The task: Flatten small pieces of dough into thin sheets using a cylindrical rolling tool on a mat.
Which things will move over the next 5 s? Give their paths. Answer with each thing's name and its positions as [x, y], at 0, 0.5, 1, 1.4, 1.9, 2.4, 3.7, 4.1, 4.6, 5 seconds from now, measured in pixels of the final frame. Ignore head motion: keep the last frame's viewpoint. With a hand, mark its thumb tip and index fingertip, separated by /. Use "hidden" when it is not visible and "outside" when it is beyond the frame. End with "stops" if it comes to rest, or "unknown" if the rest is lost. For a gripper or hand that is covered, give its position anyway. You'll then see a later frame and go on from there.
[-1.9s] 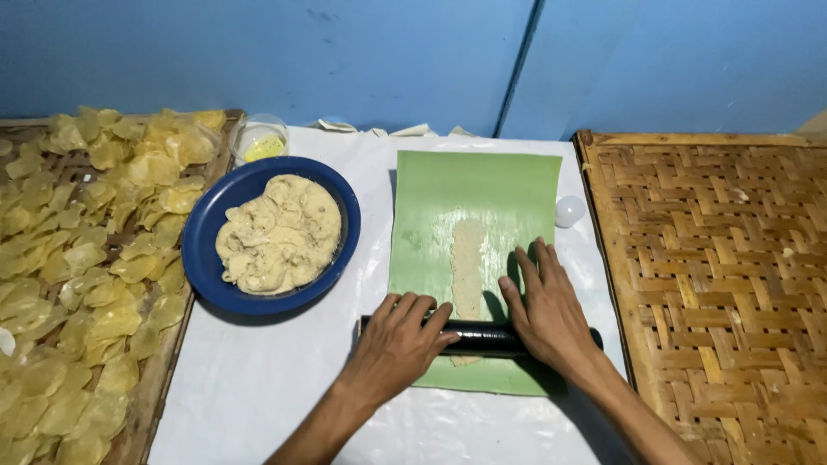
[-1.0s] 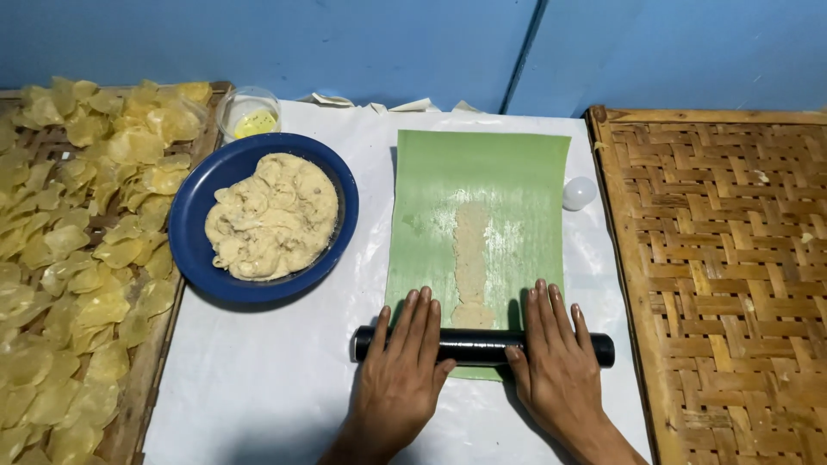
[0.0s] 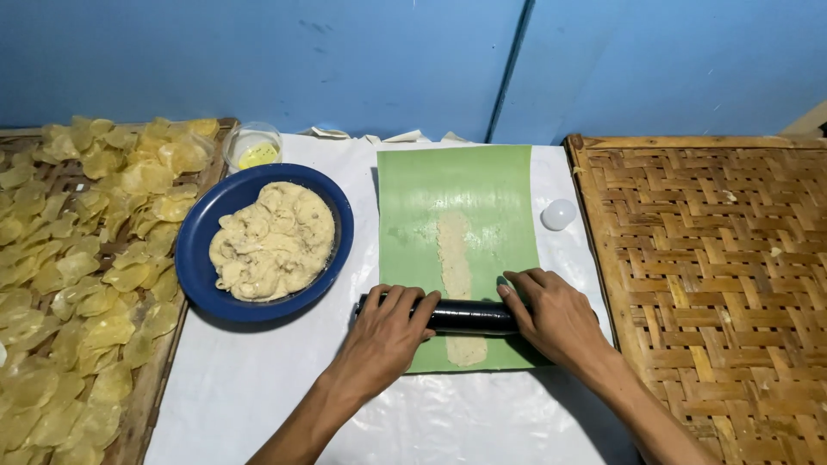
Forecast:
black rolling pin: [476, 318] [474, 336] [477, 375] [478, 407] [480, 424] [480, 422] [471, 384] [479, 346] [471, 312] [474, 305]
left hand: [432, 326]/[439, 294] [439, 318]/[423, 271] [435, 420]/[433, 366] [438, 426]/[426, 388] [435, 439]/[429, 402] [430, 436]/[428, 403] [431, 396]/[426, 359] [436, 361]/[439, 324] [448, 281]/[435, 248] [450, 271]/[428, 233]
right hand: [504, 290]/[505, 281] [503, 326]/[509, 279] [520, 421]/[519, 377] [509, 418]/[513, 394] [473, 377]/[465, 371] [505, 345]/[495, 329] [561, 338]/[546, 318] [522, 353]/[522, 313] [514, 278]/[524, 245] [510, 273]/[524, 236]

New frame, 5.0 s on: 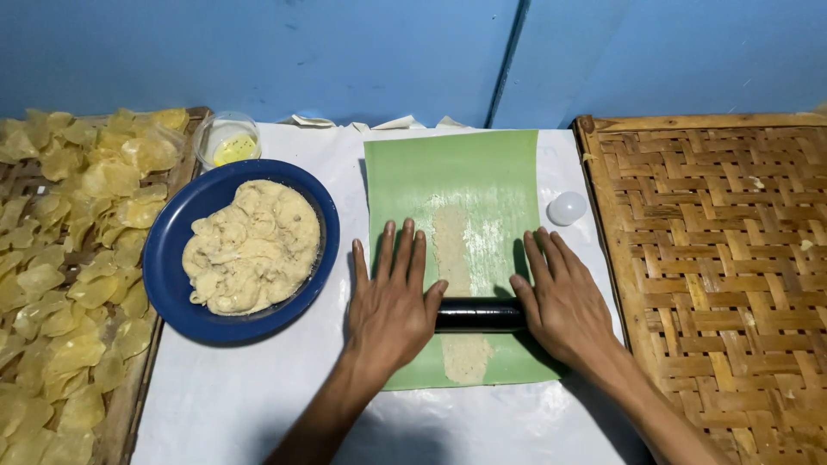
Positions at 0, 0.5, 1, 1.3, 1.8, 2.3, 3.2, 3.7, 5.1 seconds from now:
black rolling pin: [473, 314] [471, 331] [474, 349] [475, 368] [475, 328] [477, 371] [478, 336] [489, 379] [483, 381]
left hand: [447, 280]/[423, 237] [454, 325]/[424, 269] [450, 372]/[427, 308] [424, 385]/[424, 353] [441, 350]/[425, 308] [424, 397]/[417, 366] [433, 324]/[413, 275] [401, 382]/[424, 351] [426, 391]/[422, 367]
right hand: [511, 279]/[526, 237] [514, 321]/[531, 267] [517, 359]/[538, 297] [525, 390]/[530, 340] [521, 310]/[515, 285] [535, 402]/[531, 360] [515, 315]/[518, 267] [515, 404]/[521, 347] [524, 416]/[525, 383]

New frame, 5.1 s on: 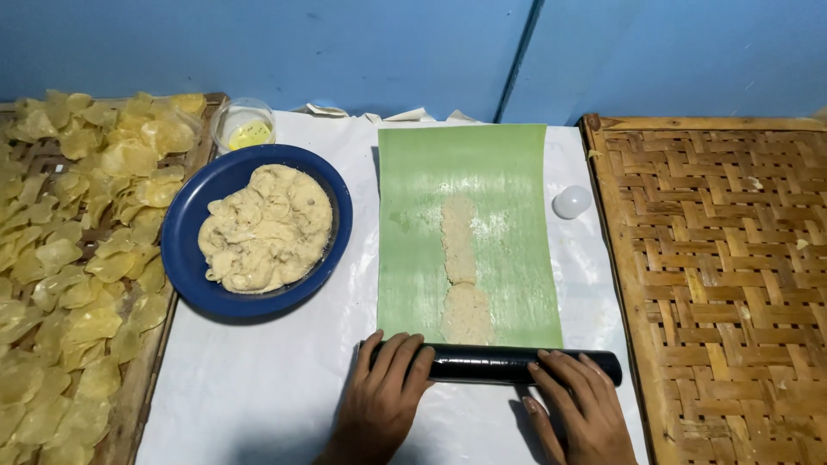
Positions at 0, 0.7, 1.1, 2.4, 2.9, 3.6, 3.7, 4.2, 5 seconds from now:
black rolling pin: [490, 364] [487, 313] [481, 361] [498, 360] [485, 369] [489, 347] [467, 326] [439, 288] [511, 325]
small piece of dough: hidden hidden hidden hidden hidden [557, 226] [608, 222] hidden hidden
left hand: [433, 373]/[430, 349] [447, 309]/[430, 270] [435, 397]/[428, 347] [421, 419]/[419, 406] [419, 393]/[420, 372] [432, 377]/[421, 337] [417, 371]/[400, 330] [395, 360]/[379, 321] [454, 346]/[466, 306]
right hand: [529, 399]/[531, 367] [517, 284]/[516, 254] [521, 399]/[517, 346] [255, 254]/[279, 273] [283, 248]/[310, 257] [551, 241]/[571, 218] [600, 236]/[628, 210] [501, 351]/[483, 321] [573, 332]/[571, 313]

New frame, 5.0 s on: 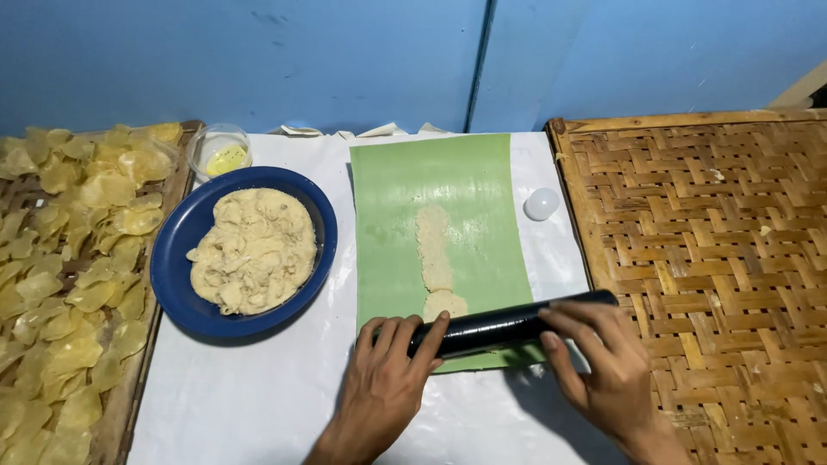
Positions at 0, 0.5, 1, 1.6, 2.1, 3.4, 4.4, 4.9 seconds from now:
black rolling pin: [488, 329] [473, 342] [462, 314] [456, 290] [468, 347] [458, 305] [451, 353] [460, 388]
left hand: [437, 354]/[445, 314] [418, 357]/[437, 326] [439, 342]/[424, 303] [413, 331]/[395, 294] [420, 368]/[421, 329] [428, 331]/[415, 283] [424, 363]/[413, 311] [425, 406]/[416, 390]
right hand: [547, 331]/[544, 314] [524, 329]/[512, 289] [518, 265]/[520, 226] [538, 357]/[501, 336] [512, 344]/[505, 307] [504, 251]/[516, 214] [509, 354]/[513, 301] [541, 414]/[520, 377]

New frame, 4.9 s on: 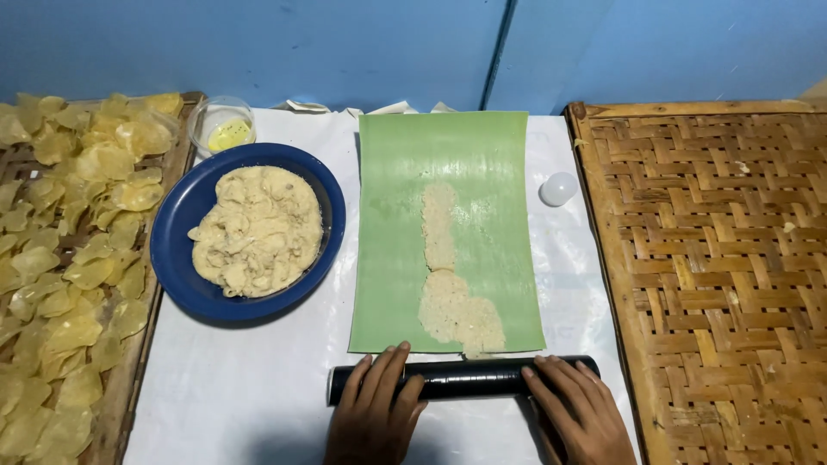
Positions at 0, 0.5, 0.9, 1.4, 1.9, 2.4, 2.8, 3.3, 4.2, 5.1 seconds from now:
black rolling pin: [463, 378] [452, 342] [457, 322] [456, 352] [454, 398] [443, 319] [442, 334] [457, 374] [428, 319] [433, 311]
left hand: [425, 394]/[417, 380] [418, 354]/[419, 321] [423, 295]/[411, 255] [426, 375]/[417, 317] [432, 407]/[421, 376] [416, 335]/[419, 300] [438, 329]/[423, 276] [414, 388]/[441, 361] [385, 387]/[377, 342] [391, 382]/[384, 338]
right hand: [545, 408]/[525, 370] [530, 344]/[529, 322] [501, 298]/[499, 254] [507, 373]/[509, 321] [518, 432]/[511, 402] [495, 301]/[499, 268] [483, 309]/[487, 256] [509, 409]/[507, 355] [459, 370]/[466, 361] [501, 343]/[508, 322]

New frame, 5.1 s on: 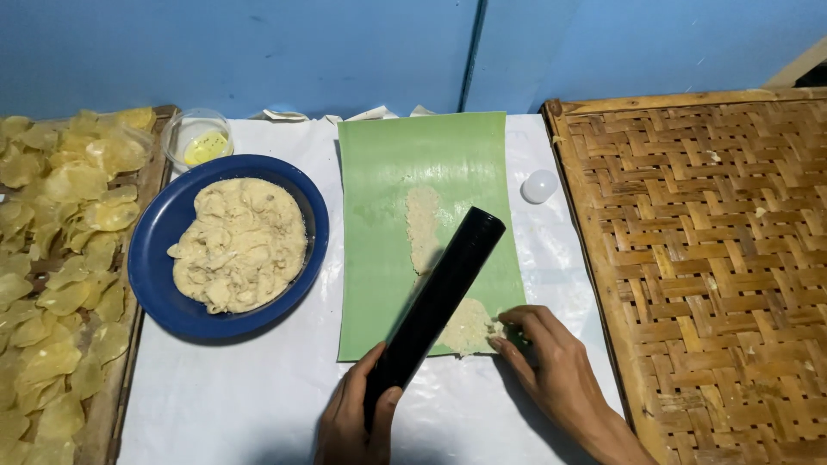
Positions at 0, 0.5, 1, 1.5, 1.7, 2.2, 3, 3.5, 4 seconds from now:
black rolling pin: [426, 314] [438, 314] [453, 341] [443, 335] [443, 319] [440, 324] [431, 381] [367, 334] [376, 313]
left hand: [388, 387]/[379, 343] [395, 383]/[386, 337] [396, 352]/[436, 321] [418, 355]/[429, 304] [424, 319]/[416, 271] [425, 343]/[411, 304] [398, 399]/[388, 366] [343, 376]/[319, 341] [359, 382]/[354, 360]
right hand: [494, 341]/[501, 320] [532, 371]/[512, 317] [551, 373]/[548, 358] [518, 334]/[509, 288] [512, 299]/[510, 253] [517, 298]/[518, 253] [597, 305]/[575, 287] [536, 331]/[545, 308] [449, 212]/[434, 202]

